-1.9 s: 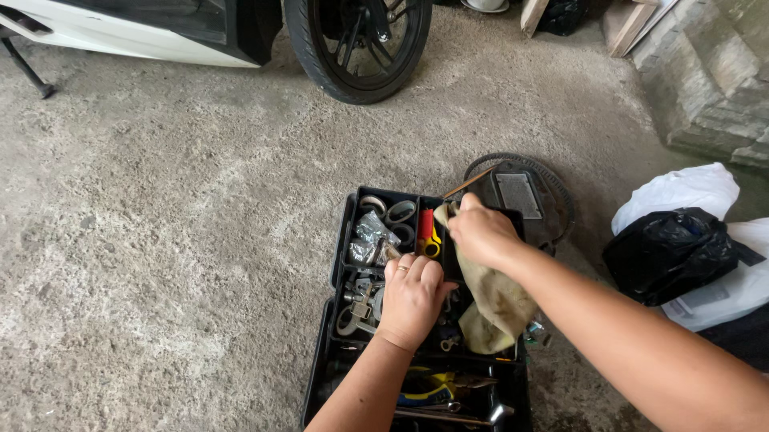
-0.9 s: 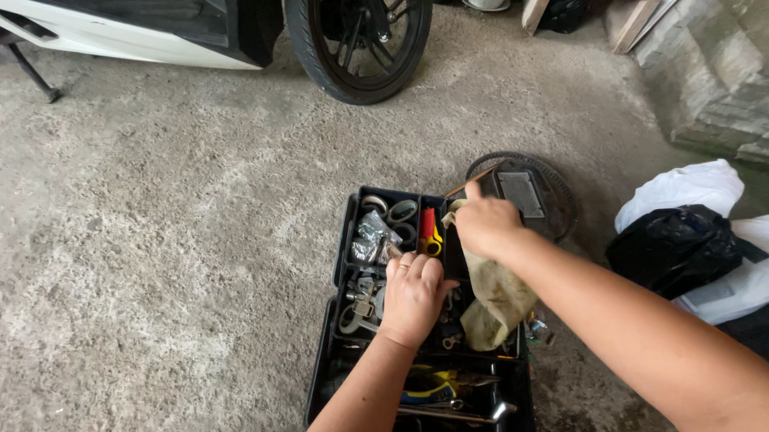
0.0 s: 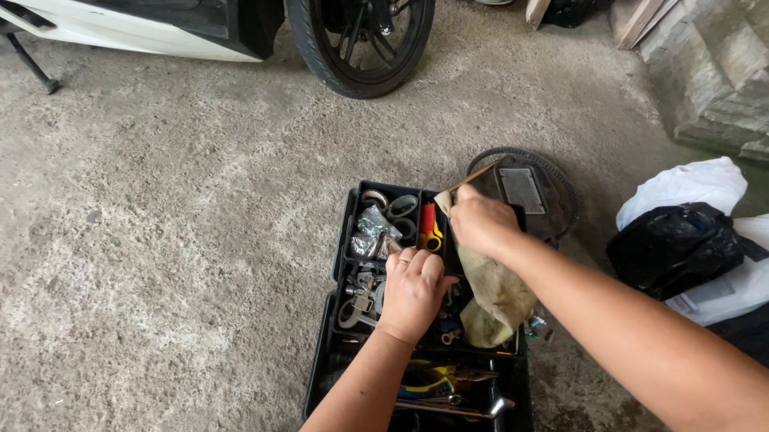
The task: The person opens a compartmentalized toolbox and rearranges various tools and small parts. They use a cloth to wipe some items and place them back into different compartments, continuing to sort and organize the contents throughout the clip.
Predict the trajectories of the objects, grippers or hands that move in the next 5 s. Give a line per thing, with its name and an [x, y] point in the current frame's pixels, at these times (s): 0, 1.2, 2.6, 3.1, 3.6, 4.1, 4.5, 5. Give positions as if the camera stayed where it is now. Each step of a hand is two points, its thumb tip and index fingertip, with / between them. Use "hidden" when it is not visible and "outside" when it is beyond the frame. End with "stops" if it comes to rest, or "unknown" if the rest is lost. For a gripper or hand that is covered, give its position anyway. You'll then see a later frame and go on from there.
dirty khaki cloth: [493, 292] [497, 322] [499, 318] [498, 308] [498, 304] [494, 306] [498, 316] [496, 310]
right hand: [458, 219]/[464, 226] [462, 269]/[470, 270] [458, 272]/[473, 270] [465, 232]/[468, 233] [466, 246]/[477, 248] [455, 239]/[461, 244] [460, 254]/[466, 259] [462, 237]/[464, 232]

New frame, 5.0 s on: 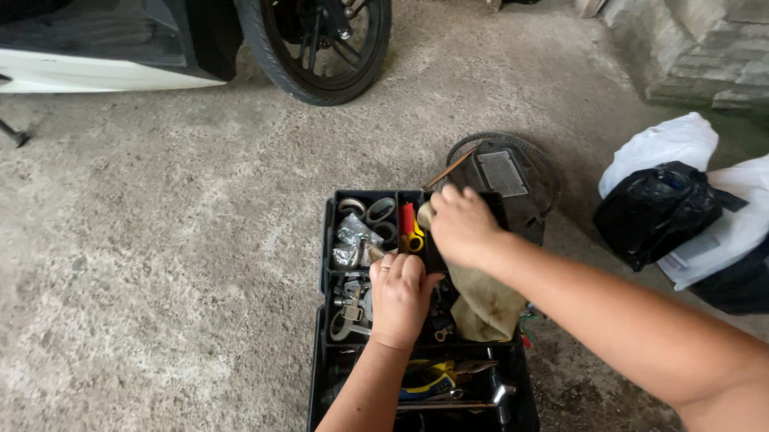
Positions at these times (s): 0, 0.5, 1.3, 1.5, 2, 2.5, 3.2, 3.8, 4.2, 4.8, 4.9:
dirty khaki cloth: [483, 300] [486, 294] [487, 300] [484, 290] [489, 301] [487, 322] [493, 334] [469, 341] [463, 345] stops
small grey block: hidden hidden hidden hidden hidden hidden hidden hidden hidden [527, 236] [509, 221]
left hand: [440, 275]/[419, 274] [442, 277]/[422, 276] [444, 276]/[423, 277] [443, 276]/[424, 277] [444, 276]/[424, 276] [404, 259]/[400, 253] [487, 328]/[491, 297] [448, 321]/[448, 309] [451, 312]/[450, 306] [418, 265]/[411, 261] [415, 261]/[407, 256]
right hand: [440, 231]/[443, 226] [451, 232]/[461, 238] [442, 240]/[453, 245] [451, 221]/[453, 221] [458, 255]/[458, 259] [498, 317]/[496, 325] [542, 258]/[536, 254] [515, 290]/[499, 285] [508, 294]/[506, 290] [529, 235]/[528, 230] [514, 224]/[512, 215]

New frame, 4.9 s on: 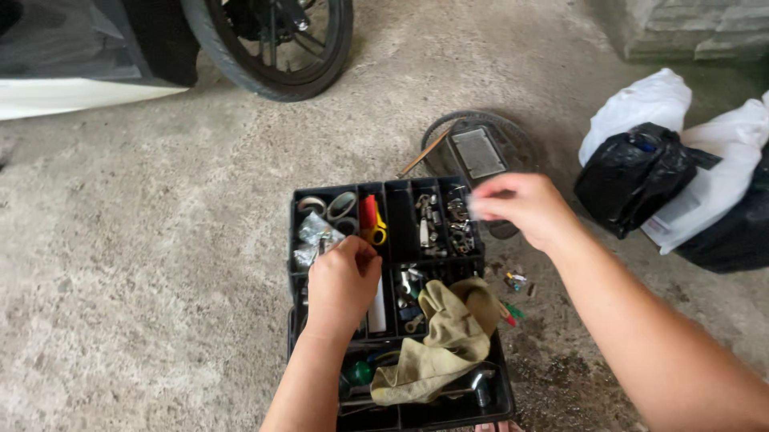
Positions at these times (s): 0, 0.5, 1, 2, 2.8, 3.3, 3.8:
small grey block: [477, 208] [400, 249] hidden hidden hidden hidden hidden
left hand: [377, 259]/[369, 255] [364, 256]/[357, 252] [382, 261]/[388, 250] [374, 245]/[380, 230] [371, 242]/[374, 231] [374, 241]/[376, 229] [373, 248]/[377, 232]
right hand: [481, 210]/[480, 201] [400, 245]/[395, 238] [461, 180]/[456, 177] [474, 270]/[455, 247] [474, 256]/[473, 240] [412, 221]/[410, 212] [456, 195]/[454, 185]

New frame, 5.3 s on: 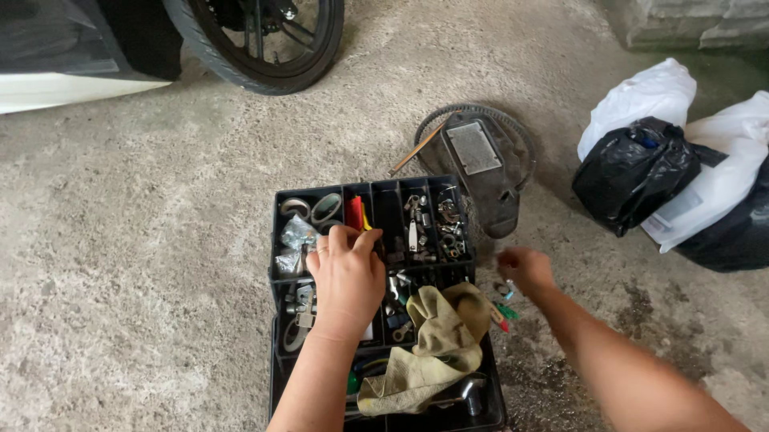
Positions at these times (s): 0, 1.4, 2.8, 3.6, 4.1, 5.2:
left hand: [372, 257]/[376, 232] [382, 262]/[380, 236] [389, 258]/[382, 225] [397, 261]/[380, 237] [396, 259]/[384, 232] [384, 255]/[378, 226]
right hand: [502, 268]/[499, 257] [441, 184]/[435, 177] [516, 287]/[515, 274] [388, 214]/[391, 199] [416, 185]/[408, 181] [500, 291]/[497, 285]

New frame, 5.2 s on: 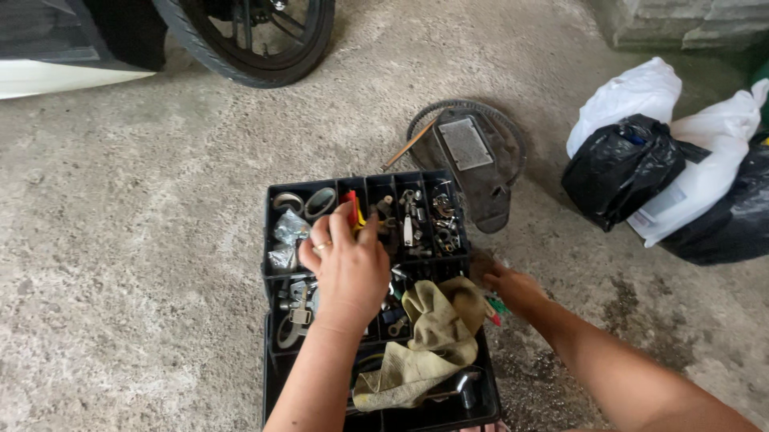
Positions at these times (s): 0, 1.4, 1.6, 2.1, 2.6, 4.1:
right hand: [491, 285]/[488, 278] [386, 193]/[382, 176] [396, 181]/[389, 176] [515, 235]/[509, 228] [488, 265]/[493, 264] [399, 188]/[391, 173]

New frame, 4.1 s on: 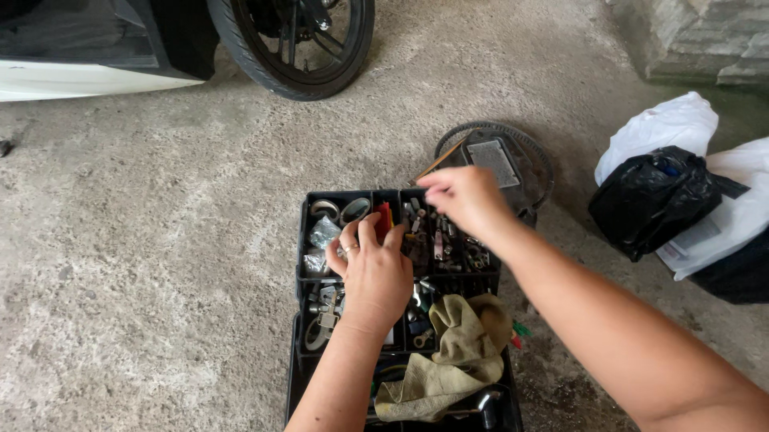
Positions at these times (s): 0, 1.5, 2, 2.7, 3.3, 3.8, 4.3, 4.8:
small green plastic piece: [521, 329] [521, 329] [521, 329] [521, 329] [521, 329] [486, 301] [453, 274] [421, 249]
left hand: [399, 259]/[400, 226] [378, 244]/[382, 228] [377, 249]/[380, 234] [400, 267]/[413, 249] [372, 251]/[383, 230] [361, 249]/[369, 229] stops
right hand: [428, 196]/[421, 182] [548, 226]/[552, 218] [416, 265]/[414, 249] [510, 212]/[508, 206] [508, 317]/[506, 305] [514, 335]/[515, 324] [538, 259]/[538, 254] [420, 237]/[423, 230]

